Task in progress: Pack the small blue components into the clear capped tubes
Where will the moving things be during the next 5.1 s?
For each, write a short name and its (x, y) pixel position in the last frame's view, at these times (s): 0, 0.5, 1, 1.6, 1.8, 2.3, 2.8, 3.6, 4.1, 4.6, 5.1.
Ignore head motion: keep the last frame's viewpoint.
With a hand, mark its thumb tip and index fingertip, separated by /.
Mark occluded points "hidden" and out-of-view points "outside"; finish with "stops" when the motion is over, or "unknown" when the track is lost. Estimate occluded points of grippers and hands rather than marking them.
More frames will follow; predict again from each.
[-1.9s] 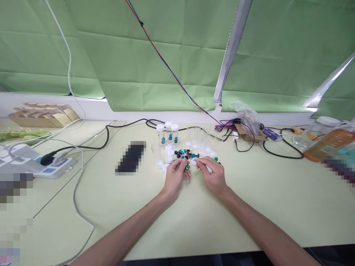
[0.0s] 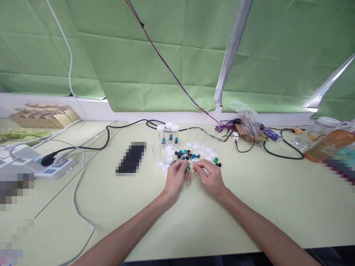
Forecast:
right hand: (197, 166)/(192, 167) (196, 169)/(189, 168) (197, 165)/(192, 167) (199, 162)/(196, 163) (199, 162)/(196, 162) (197, 163)/(194, 162) (199, 161)/(196, 161) (199, 160)/(196, 162) (201, 158)/(198, 164) (202, 157)/(197, 163) (200, 159)/(196, 162)

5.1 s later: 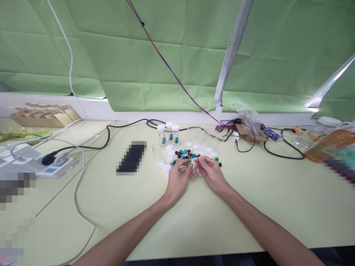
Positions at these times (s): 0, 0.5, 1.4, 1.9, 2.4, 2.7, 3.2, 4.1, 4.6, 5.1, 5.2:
right hand: (200, 159)/(196, 162) (200, 159)/(199, 163) (201, 157)/(202, 166) (202, 156)/(203, 167) (202, 155)/(202, 166) (201, 157)/(202, 163) (201, 158)/(201, 156) (199, 159)/(199, 157) (200, 159)/(200, 157) (200, 159)/(201, 163) (200, 158)/(202, 165)

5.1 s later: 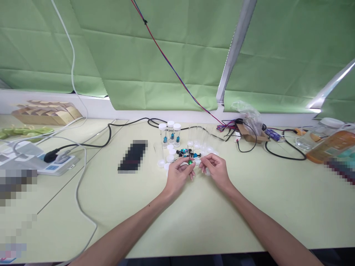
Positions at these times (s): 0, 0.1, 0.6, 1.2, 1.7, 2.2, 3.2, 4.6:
right hand: (201, 158)/(202, 163) (201, 158)/(203, 164) (201, 157)/(204, 166) (202, 157)/(199, 157) (200, 160)/(197, 157) (201, 159)/(198, 159) stops

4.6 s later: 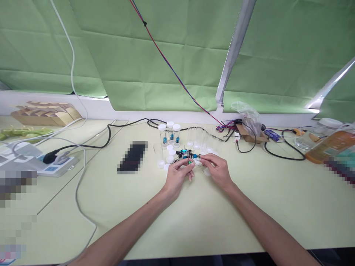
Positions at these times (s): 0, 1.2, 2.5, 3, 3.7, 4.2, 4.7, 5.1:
right hand: (202, 160)/(199, 159) (202, 160)/(202, 166) (200, 161)/(205, 168) (201, 158)/(200, 160) (200, 162)/(199, 163) (200, 160)/(202, 166) stops

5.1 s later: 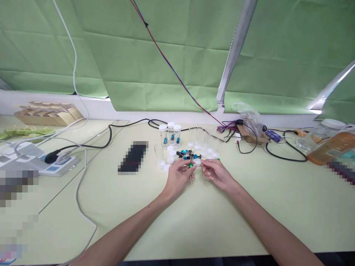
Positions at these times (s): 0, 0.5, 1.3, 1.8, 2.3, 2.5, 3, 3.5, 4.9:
right hand: (201, 161)/(204, 167) (200, 161)/(200, 158) (202, 161)/(201, 166) (200, 161)/(203, 169) (200, 162)/(204, 169) (200, 162)/(205, 169) (202, 157)/(201, 166) (202, 160)/(198, 159) (202, 159)/(206, 168)

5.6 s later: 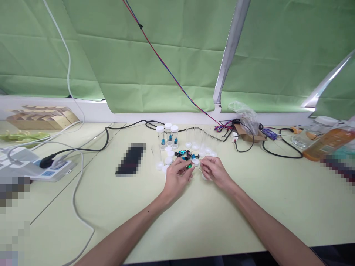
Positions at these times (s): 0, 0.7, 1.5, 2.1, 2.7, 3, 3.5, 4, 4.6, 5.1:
right hand: (200, 159)/(204, 168) (199, 160)/(198, 159) (198, 161)/(203, 169) (198, 161)/(203, 170) (195, 163)/(198, 161) (197, 161)/(199, 164) (198, 160)/(201, 168) (199, 159)/(203, 168) (198, 159)/(200, 160) (197, 161)/(198, 161)

